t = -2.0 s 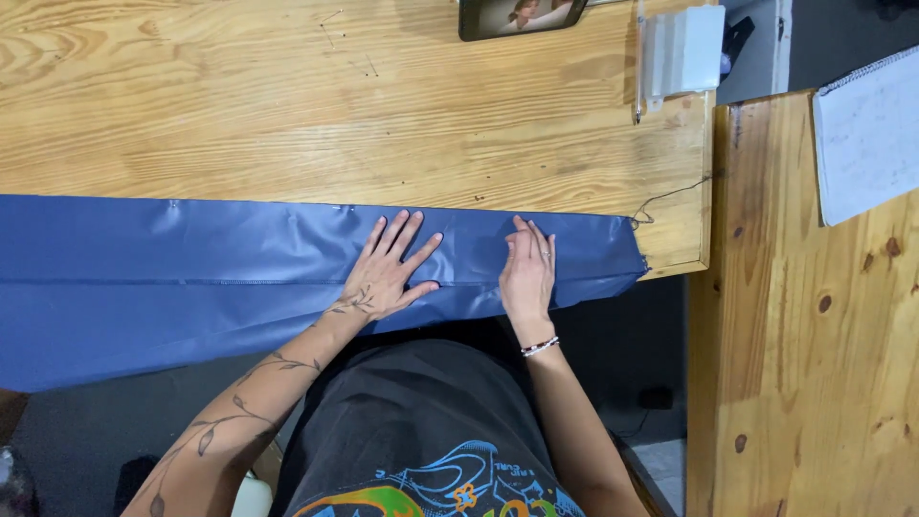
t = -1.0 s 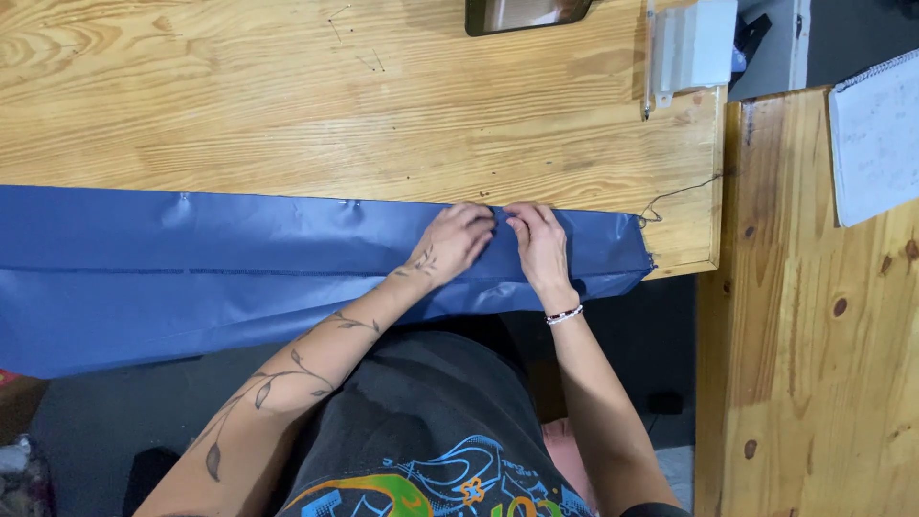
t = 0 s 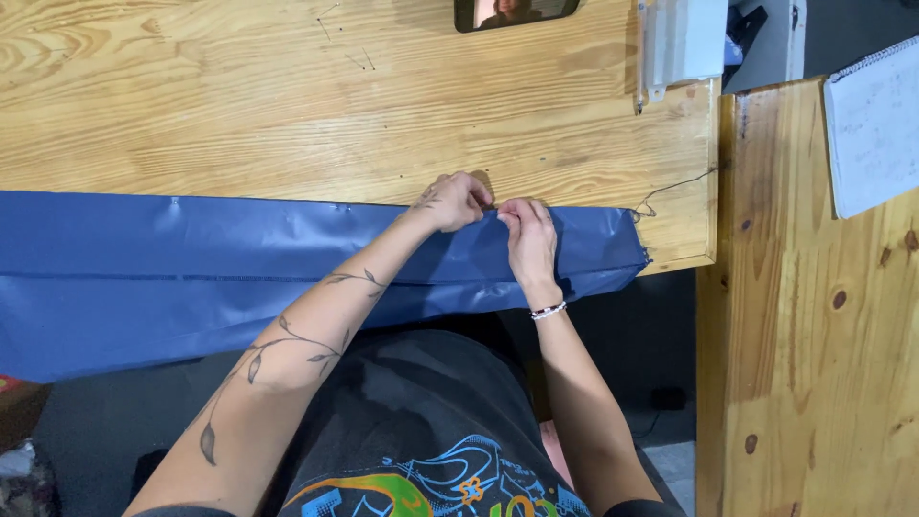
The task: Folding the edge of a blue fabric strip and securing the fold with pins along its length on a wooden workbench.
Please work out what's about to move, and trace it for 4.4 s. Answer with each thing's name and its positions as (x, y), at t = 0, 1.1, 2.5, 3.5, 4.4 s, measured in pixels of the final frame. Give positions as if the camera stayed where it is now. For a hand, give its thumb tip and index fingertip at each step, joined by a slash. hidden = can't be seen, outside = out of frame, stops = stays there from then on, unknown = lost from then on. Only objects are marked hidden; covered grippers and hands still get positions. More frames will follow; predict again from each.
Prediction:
blue fabric strip: (273, 273) (249, 275) (324, 253) (325, 246) (333, 238)
left hand: (482, 215)/(486, 205) (451, 219)/(454, 217) (568, 248)/(590, 235) (600, 249)/(627, 227) (629, 227)/(628, 209)
right hand: (500, 212)/(502, 212) (419, 121)/(431, 106) (609, 236)/(606, 236) (637, 221)/(635, 215) (649, 227)/(649, 222)

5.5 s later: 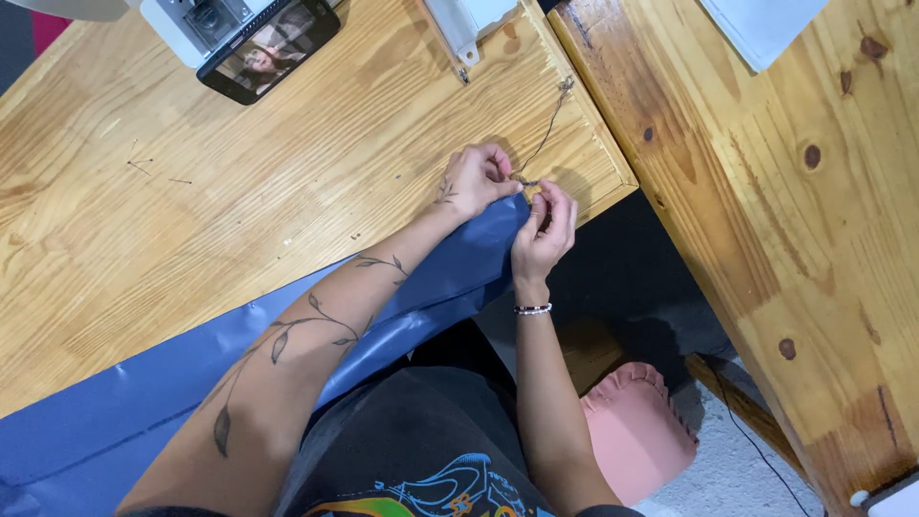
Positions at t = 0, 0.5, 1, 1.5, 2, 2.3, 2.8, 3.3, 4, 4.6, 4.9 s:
blue fabric strip: (194, 366) (193, 367) (190, 369) (187, 370) (187, 369) (186, 372) (177, 376) (179, 375) (175, 375) (200, 379) (195, 389)
left hand: (519, 189)/(512, 173) (510, 192)/(510, 174) (512, 190)/(510, 173) (509, 187)/(508, 170) (509, 185)/(500, 170) (509, 190)/(499, 172) (505, 205)/(508, 176) (506, 205)/(513, 181) (497, 204)/(508, 178) (466, 256)/(474, 230) (457, 306)/(461, 246)
right hand: (543, 193)/(535, 186) (532, 190)/(523, 188) (533, 191)/(520, 187) (532, 189)/(518, 185) (527, 188)/(532, 182) (522, 193)/(526, 183) (523, 191)/(526, 188) (524, 188)/(526, 187) (510, 199)/(518, 201) (505, 186)/(519, 175) (494, 204)/(497, 190)

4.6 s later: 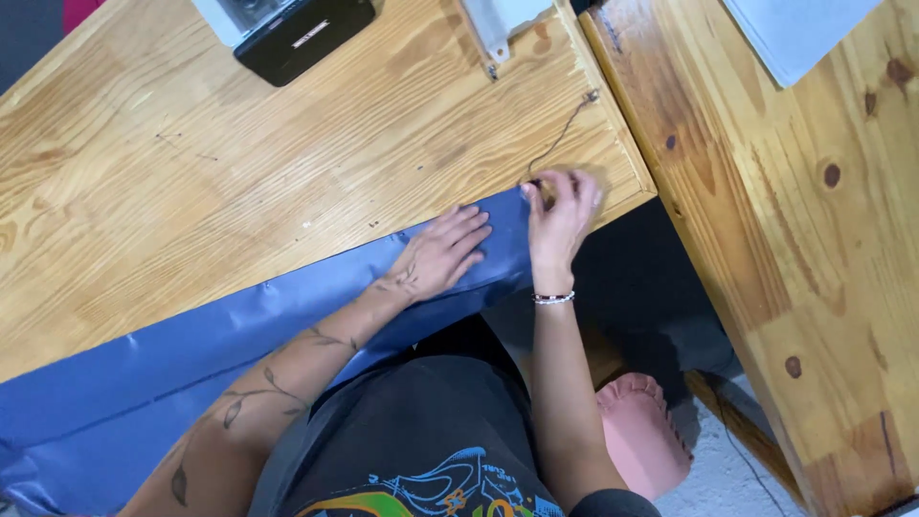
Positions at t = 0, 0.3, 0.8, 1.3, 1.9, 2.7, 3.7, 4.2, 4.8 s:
blue fabric strip: (215, 352) (207, 362) (240, 359) (240, 359) (240, 359) (225, 355) (189, 358) (170, 371) (180, 439)
left hand: (482, 251)/(492, 226) (470, 299)/(478, 241) (436, 304)/(442, 255) (389, 325)/(386, 278) (309, 339)/(271, 307) (164, 437)/(120, 474) (132, 490)/(112, 498) outside outside
right hand: (525, 185)/(540, 175) (511, 203)/(516, 189) (455, 236)/(505, 195) (451, 241)/(506, 196) (468, 232)/(521, 185) (149, 387)/(141, 375) outside outside outside

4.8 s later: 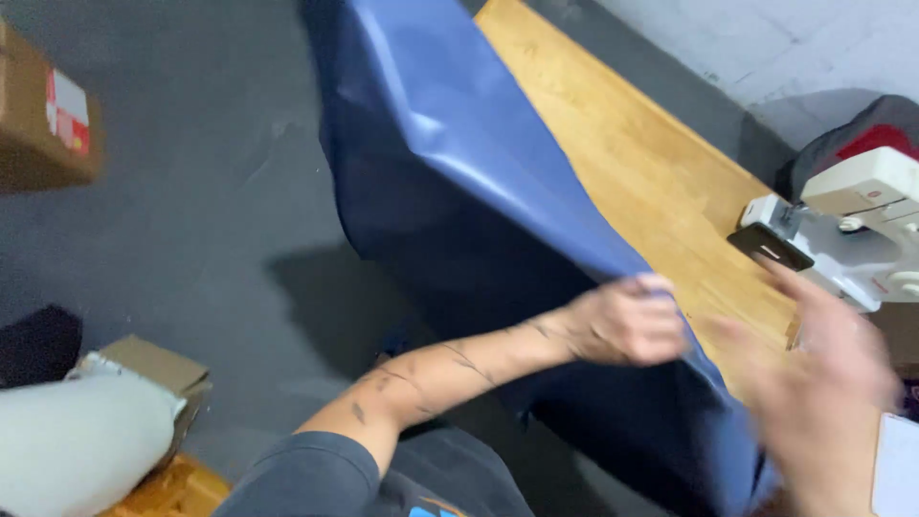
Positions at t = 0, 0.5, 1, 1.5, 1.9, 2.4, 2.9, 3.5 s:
blue fabric strip: (495, 230) (576, 269) (559, 288) (556, 371) (560, 437) (556, 438) (578, 454) (545, 483)
left hand: (677, 327)/(675, 335) (629, 353)/(659, 360) (632, 154)/(618, 172) (719, 342)/(732, 345) (740, 433)/(744, 441) (629, 398)/(614, 380) (664, 441)/(665, 424) (675, 486)/(692, 498)
right hand: (749, 303)/(793, 252) (677, 275)/(683, 274) (664, 391)/(650, 349) (727, 389)/(817, 358) (733, 422)/(734, 421) (758, 470)/(772, 467) (803, 512)/outside outside/(764, 482)

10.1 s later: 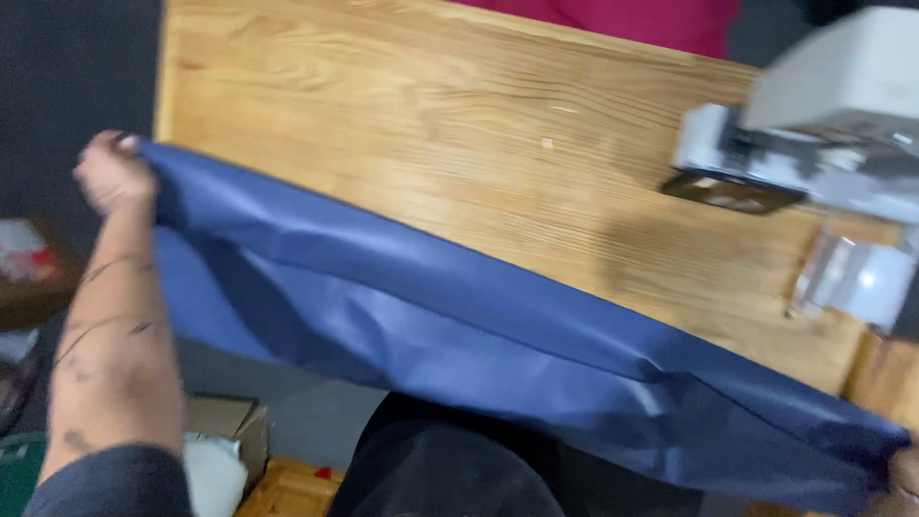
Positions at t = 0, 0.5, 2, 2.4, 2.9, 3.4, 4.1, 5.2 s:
blue fabric strip: (474, 337) (465, 330) (337, 289) (323, 287) (301, 308) (288, 301) (276, 292) (251, 296)
left hand: (121, 143)/(123, 140) (168, 147)/(171, 146) (229, 184)/(151, 139) (180, 164)/(145, 138) (197, 147)/(193, 144) (167, 137)/(171, 144) (169, 135)/(178, 138) (144, 135)/(152, 141)

